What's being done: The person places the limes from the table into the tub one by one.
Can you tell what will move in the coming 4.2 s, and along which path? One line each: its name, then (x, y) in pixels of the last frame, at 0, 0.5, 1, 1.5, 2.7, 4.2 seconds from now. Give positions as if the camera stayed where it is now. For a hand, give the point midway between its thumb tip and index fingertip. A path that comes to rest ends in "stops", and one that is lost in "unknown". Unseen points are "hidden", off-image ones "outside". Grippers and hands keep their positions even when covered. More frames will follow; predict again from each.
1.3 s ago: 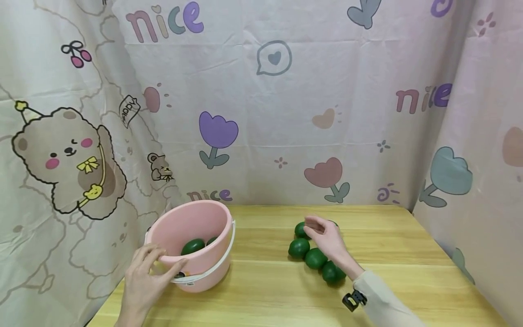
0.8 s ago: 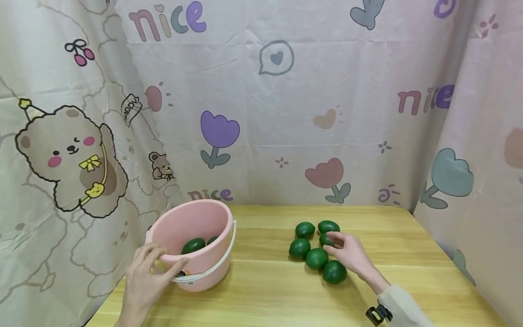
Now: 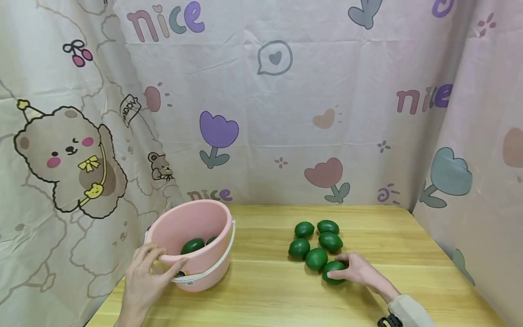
green lime: (335, 272) (338, 273) (341, 264) (342, 255) (339, 244) (286, 231)
right hand: (326, 272) (329, 276) (332, 267) (330, 258) (327, 244) (273, 231)

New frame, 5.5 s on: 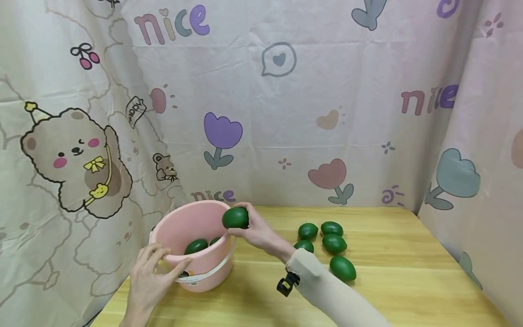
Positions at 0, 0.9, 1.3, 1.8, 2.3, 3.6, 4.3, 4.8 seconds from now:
green lime: (235, 218) (223, 220) (211, 243) hidden hidden hidden hidden hidden
right hand: (224, 220) (210, 221) (211, 221) (217, 222) (229, 222) (287, 233) (316, 236) (334, 246)

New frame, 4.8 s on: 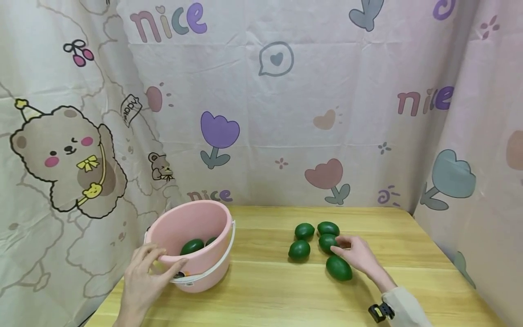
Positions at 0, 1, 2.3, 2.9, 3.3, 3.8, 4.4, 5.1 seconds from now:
green lime: (339, 268) (336, 266) (326, 251) (316, 246) (300, 241) (274, 242) (253, 229) (229, 216)
right hand: (330, 246) (330, 272) (319, 257) (305, 249) (287, 244) (261, 247) (234, 231) (216, 218)

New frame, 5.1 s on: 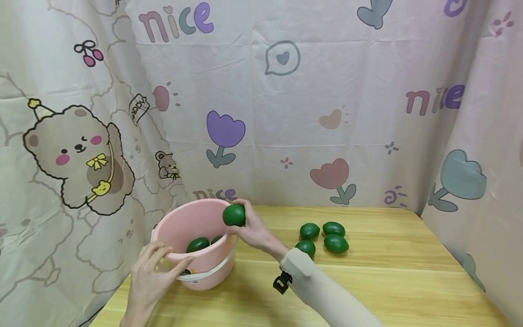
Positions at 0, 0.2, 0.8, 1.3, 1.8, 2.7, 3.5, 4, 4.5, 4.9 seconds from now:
green lime: (235, 215) (228, 215) (213, 237) hidden hidden hidden hidden hidden hidden hidden
right hand: (222, 217) (216, 216) (211, 215) (220, 214) (230, 219) (266, 230) (296, 237) (303, 243) (301, 246) (298, 251)

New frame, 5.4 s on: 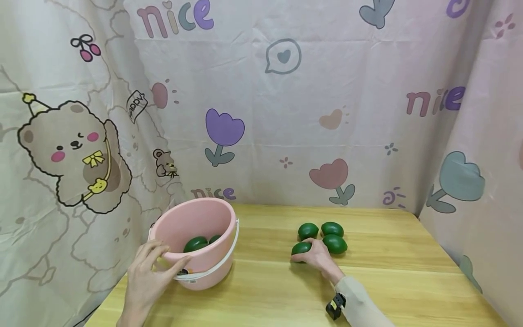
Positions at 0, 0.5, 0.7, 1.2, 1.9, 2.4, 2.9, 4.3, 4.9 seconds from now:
green lime: (302, 251) (294, 247) (289, 245) (278, 236) (257, 220) (240, 211) (227, 211) hidden hidden
right hand: (293, 253) (283, 249) (276, 249) (265, 239) (244, 220) (229, 211) (213, 212) (238, 214) (261, 224)

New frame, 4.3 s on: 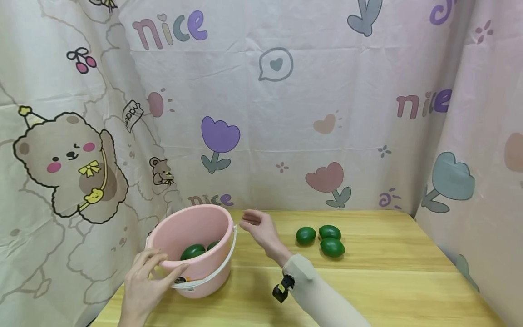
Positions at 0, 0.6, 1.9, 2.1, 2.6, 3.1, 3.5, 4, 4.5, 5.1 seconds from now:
green lime: (332, 247) (332, 247) (332, 247) (332, 247) (330, 245) (330, 246) (329, 247) (328, 251) (330, 246) (314, 243)
right hand: (235, 219) (258, 229) (320, 229) (330, 231) (332, 241) (330, 244) (326, 248) (326, 252) (323, 247) (304, 244)

